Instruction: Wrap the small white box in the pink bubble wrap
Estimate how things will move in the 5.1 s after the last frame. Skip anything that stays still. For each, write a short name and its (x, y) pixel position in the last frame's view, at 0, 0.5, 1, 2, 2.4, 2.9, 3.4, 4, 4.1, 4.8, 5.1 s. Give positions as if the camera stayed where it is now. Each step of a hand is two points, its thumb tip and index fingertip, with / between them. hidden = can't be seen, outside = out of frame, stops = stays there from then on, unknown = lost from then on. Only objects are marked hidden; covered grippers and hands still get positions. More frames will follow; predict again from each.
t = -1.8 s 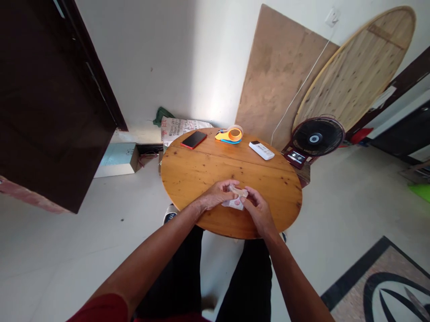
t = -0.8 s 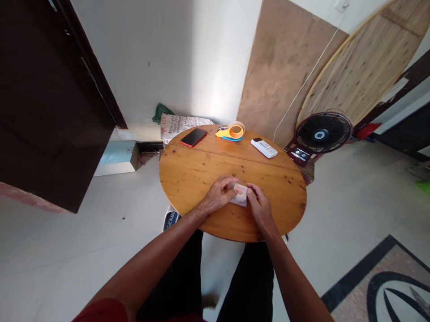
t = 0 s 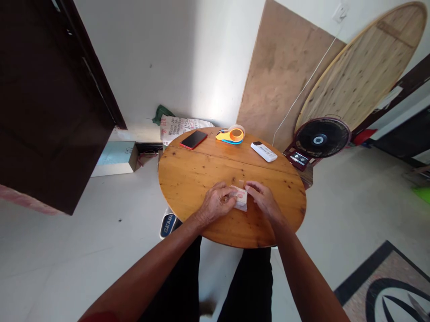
left hand: (235, 197)/(239, 193) (239, 199)/(240, 194) (240, 199)/(242, 193) (240, 199)/(241, 193) (240, 199)/(242, 193) (239, 199)/(241, 191) (240, 200)/(243, 192) (240, 200)/(243, 192) (240, 200)/(243, 192) (240, 199)/(239, 185) (240, 199)/(239, 183)
right hand: (247, 186)/(245, 184) (240, 183)/(239, 185) (242, 184)/(240, 186) (244, 192)/(239, 189) (246, 194)/(239, 191) (246, 195)/(240, 192) (247, 197)/(246, 188) (246, 197)/(243, 188) (246, 197)/(242, 188) (252, 198)/(252, 187) (250, 200)/(251, 188)

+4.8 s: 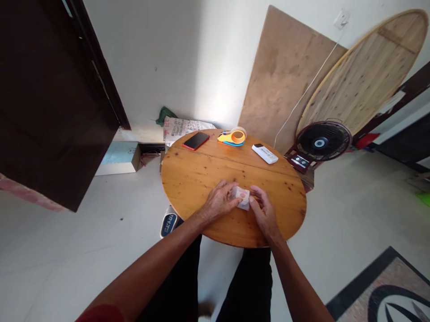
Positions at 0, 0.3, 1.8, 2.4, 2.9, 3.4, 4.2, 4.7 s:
right hand: (251, 198)/(252, 187) (250, 200)/(251, 188) (249, 200)/(250, 189) (254, 194)/(252, 188) (245, 184)/(244, 180) (246, 184)/(243, 182) (245, 188)/(240, 188) (245, 194)/(239, 191)

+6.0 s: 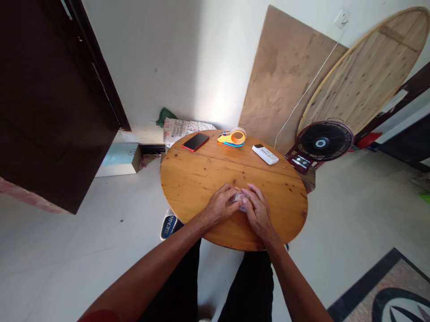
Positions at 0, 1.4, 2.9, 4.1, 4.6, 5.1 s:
small white box in pink bubble wrap: (241, 200) (242, 200) (241, 200) (246, 197) (241, 197) (234, 192)
left hand: (241, 202)/(244, 194) (236, 204)/(240, 192) (242, 206)/(238, 185) (243, 206)/(240, 184) (243, 203)/(240, 191) (237, 195)/(232, 184)
right hand: (245, 200)/(241, 189) (250, 198)/(246, 193) (245, 203)/(247, 189) (250, 201)/(254, 187) (248, 201)/(251, 187) (245, 203)/(248, 187)

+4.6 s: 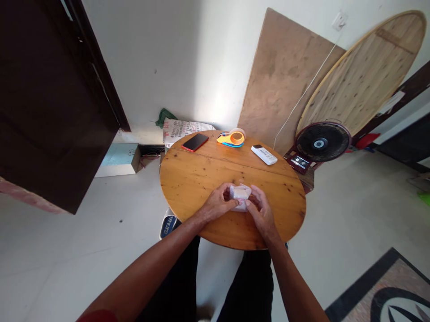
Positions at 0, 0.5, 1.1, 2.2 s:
small white box in pink bubble wrap: (240, 197) (233, 192) (233, 191) (237, 188)
left hand: (241, 203)/(238, 190) (235, 194)/(230, 184) (231, 193)/(230, 182) (238, 198)/(233, 184)
right hand: (247, 201)/(250, 187) (243, 202)/(246, 187) (242, 203)/(241, 193) (255, 194)/(244, 195)

